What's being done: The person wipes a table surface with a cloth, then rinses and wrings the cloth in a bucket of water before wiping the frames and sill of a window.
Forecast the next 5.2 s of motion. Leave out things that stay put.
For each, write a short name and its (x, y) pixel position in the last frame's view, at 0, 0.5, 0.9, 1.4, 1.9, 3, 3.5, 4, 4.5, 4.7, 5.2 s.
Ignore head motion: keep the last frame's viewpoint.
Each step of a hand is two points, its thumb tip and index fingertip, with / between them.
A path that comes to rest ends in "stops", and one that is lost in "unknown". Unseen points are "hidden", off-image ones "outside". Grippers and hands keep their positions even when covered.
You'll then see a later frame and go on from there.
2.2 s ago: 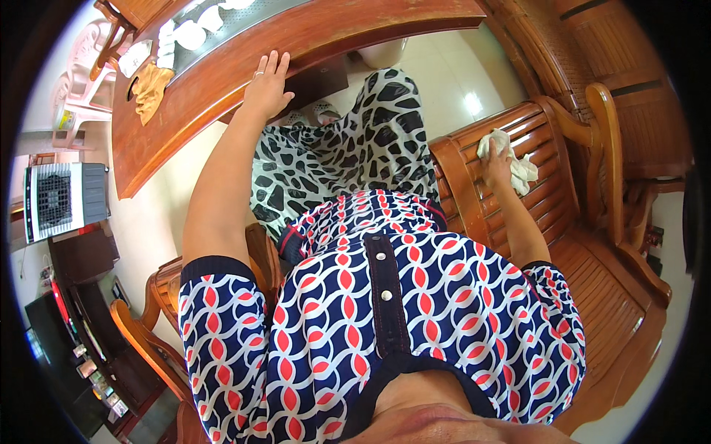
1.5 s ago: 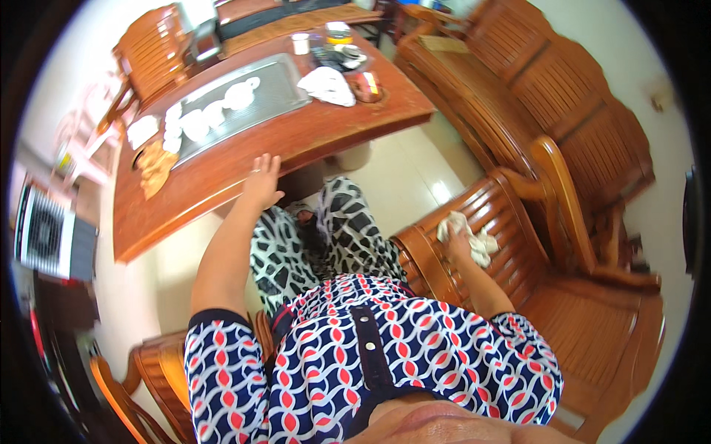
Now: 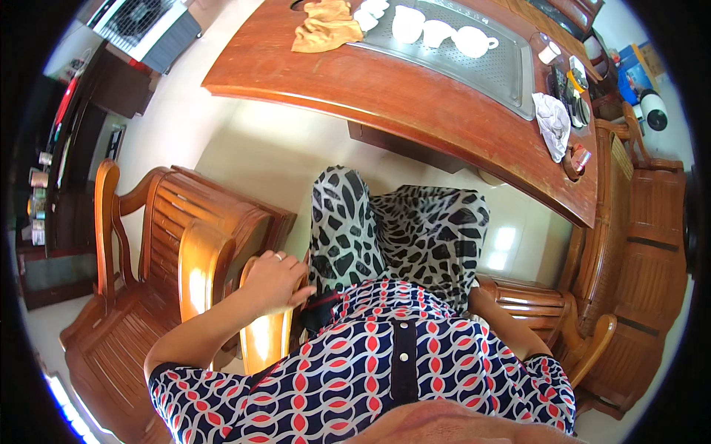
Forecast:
cream-white cleaning cloth: (475, 291) hidden hidden hidden hidden hidden (431, 148) (336, 99) (259, 58) (268, 67) (255, 69)
left hand: (311, 287)/(302, 270) (303, 313)/(303, 293) (302, 322)/(305, 304) (298, 342)/(307, 313) (319, 347)/(321, 323) (256, 255)/(256, 258) (241, 250)/(247, 250) (264, 307)/(267, 306) (190, 284)/(197, 288) (179, 256)/(186, 259) (159, 210)/(164, 213)
right hand: (468, 307)/(470, 300) (477, 321)/(476, 315) (479, 329)/(478, 322) (485, 346)/(483, 335) (504, 318)/(502, 305) (495, 180)/(489, 158) (441, 158)/(436, 148) (341, 106)/(334, 91) (259, 63)/(269, 53) (257, 71)/(280, 65) (248, 73)/(256, 72)

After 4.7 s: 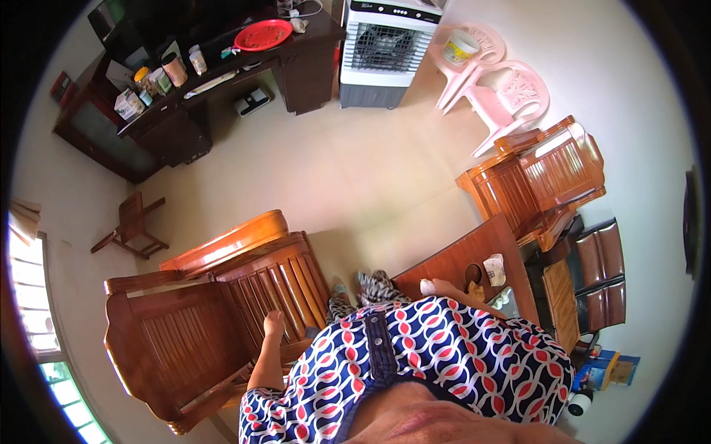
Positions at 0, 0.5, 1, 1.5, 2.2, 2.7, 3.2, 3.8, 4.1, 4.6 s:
cream-white cleaning cloth: (427, 287) (418, 272) (441, 230) (437, 185) (429, 139) (423, 110) (443, 117) (453, 112) (449, 80) (466, 80)
greyish-white cleaning rag: (299, 24) (299, 24) (299, 24) (299, 24) (306, 8) (299, 12) outside (357, 19) (423, 26) (457, 29)
left hand: (281, 311)/(280, 312) (294, 281)/(292, 280) (312, 194)/(305, 190) (292, 74)/(280, 63) (305, 26)/(294, 17) (288, 21)/(283, 23) (288, 9)/(280, 11) (338, 29)/(337, 34) (410, 35)/(409, 41) (451, 37)/(450, 41)
right hand: (422, 290)/(431, 288) (415, 273)/(417, 270) (441, 234)/(445, 228) (433, 180)/(439, 180) (438, 168)/(445, 170) (421, 101)/(426, 102) (442, 107)/(446, 108) (451, 98)/(456, 105) (449, 63)/(453, 71) (467, 67)/(470, 79)

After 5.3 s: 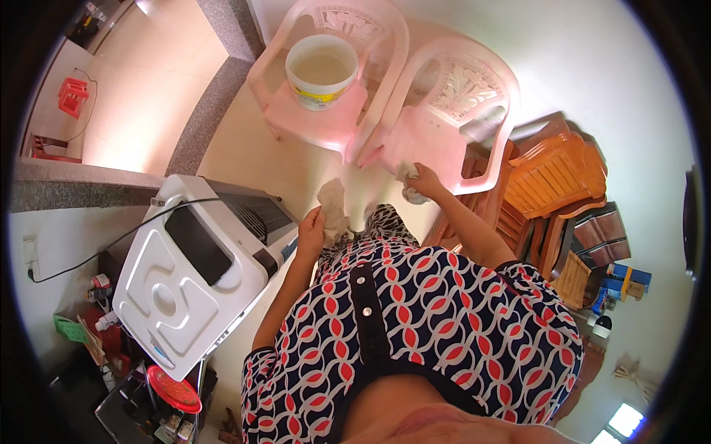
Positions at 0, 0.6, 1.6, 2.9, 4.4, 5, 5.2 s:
cream-white cleaning cloth: (411, 183) (397, 123) hidden (378, 112) stops
greyish-white cleaning rag: (332, 209) (326, 184) (309, 84) (311, 94) (300, 94) (318, 91) (321, 95)
left hand: (321, 213)/(322, 207) (307, 188)/(310, 184) (271, 116)/(271, 123) (295, 94)/(301, 97) (290, 106)/(300, 111) (301, 99)/(318, 96) (311, 94)/(323, 93)
right hand: (405, 181)/(408, 170) (404, 138)/(403, 117) (333, 104)/(330, 95) (324, 94)/(327, 95) (309, 102)/(301, 95) (326, 79)/(314, 87) (324, 79)/(315, 86)

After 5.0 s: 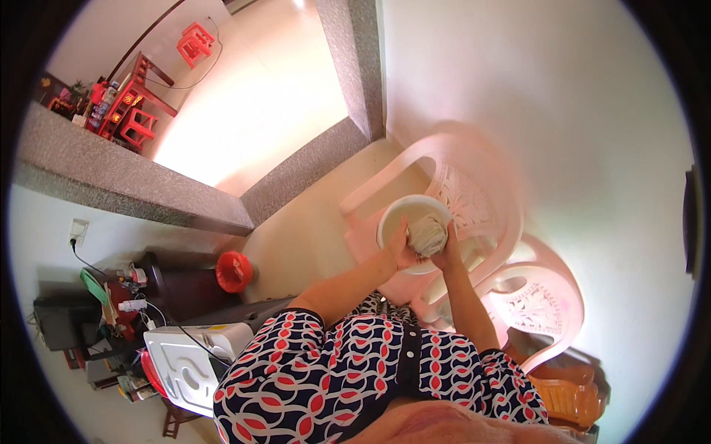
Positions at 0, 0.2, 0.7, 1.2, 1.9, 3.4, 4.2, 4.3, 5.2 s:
greyish-white cleaning rag: (427, 235) (428, 238) (429, 236) (445, 230) (423, 235) (426, 226) (414, 218) (414, 217) (391, 195)
left hand: (408, 219)/(426, 227) (421, 222)/(433, 227) (430, 249)/(423, 238) (445, 226)/(454, 234) (435, 241)/(433, 235) (438, 234)/(433, 233) (411, 230)/(407, 208) (410, 230)/(406, 207) (382, 198)/(397, 200)
right hand: (446, 219)/(429, 216) (444, 215)/(431, 214) (422, 218)/(427, 221) (464, 197)/(441, 192) (421, 207)/(422, 215) (423, 192)/(423, 210) (421, 205)/(418, 209) (421, 208)/(418, 212) (403, 207)/(396, 210)

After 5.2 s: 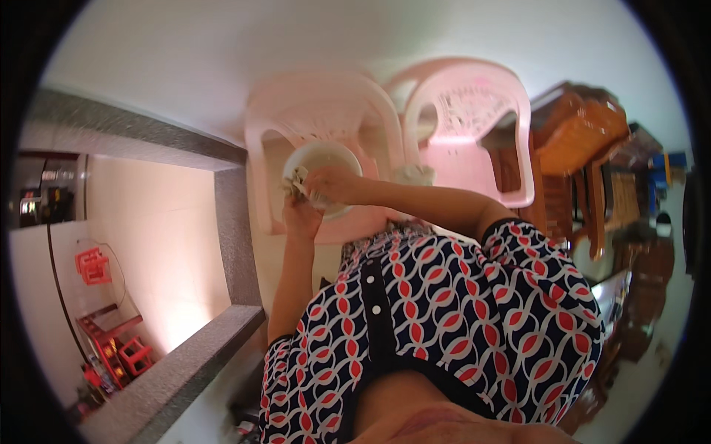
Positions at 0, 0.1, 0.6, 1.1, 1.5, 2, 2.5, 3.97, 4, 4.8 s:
cream-white cleaning cloth: (414, 176) (414, 176) (382, 161) (396, 202) (446, 203) (515, 327) (521, 351) (550, 364) (551, 366) (558, 330)
greyish-white cleaning rag: (298, 184) (321, 190) (324, 175) (383, 158) (460, 153) (535, 296) (533, 338) (537, 360) (539, 360) (533, 381)
left hand: (296, 191)/(310, 180) (305, 189)/(322, 179) (333, 192)/(322, 200) (389, 170)/(385, 164) (445, 163)/(445, 153) (532, 296)/(528, 296) (537, 340)/(532, 331) (544, 356)/(542, 356) (545, 358)/(543, 357) (553, 327)/(552, 323)
right hand: (311, 186)/(311, 192) (311, 208)/(317, 218) (369, 193)/(360, 172) (387, 172)/(383, 163) (449, 168)/(439, 159) (529, 297)/(528, 283) (525, 343)/(523, 336) (538, 363)/(540, 356) (539, 363)/(540, 356) (532, 385)/(533, 385)

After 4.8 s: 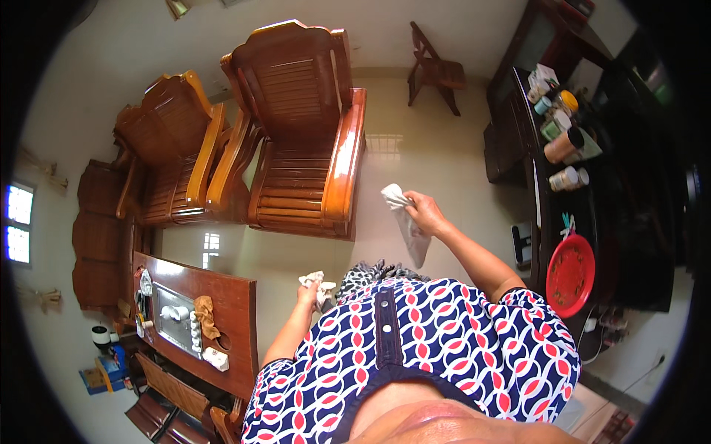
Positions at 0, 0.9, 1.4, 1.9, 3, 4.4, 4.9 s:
cream-white cleaning cloth: (318, 287) (306, 310) (314, 313) (293, 339) (306, 331) (301, 276) (306, 283)
greyish-white cleaning rag: (407, 220) (408, 193) (414, 125) (332, 190) (291, 160) (330, 162) (329, 192)
left hand: (322, 278)/(322, 277) (309, 305)/(309, 303) (317, 309)/(316, 308) (303, 340)/(301, 342) (305, 334)/(307, 338) (309, 278)/(292, 276) (306, 278)/(290, 279)
right hand: (413, 206)/(410, 197) (421, 164)/(418, 162) (424, 110)/(423, 104) (329, 215)/(322, 213) (281, 144)/(284, 131) (339, 186)/(325, 175) (325, 213)/(322, 208)

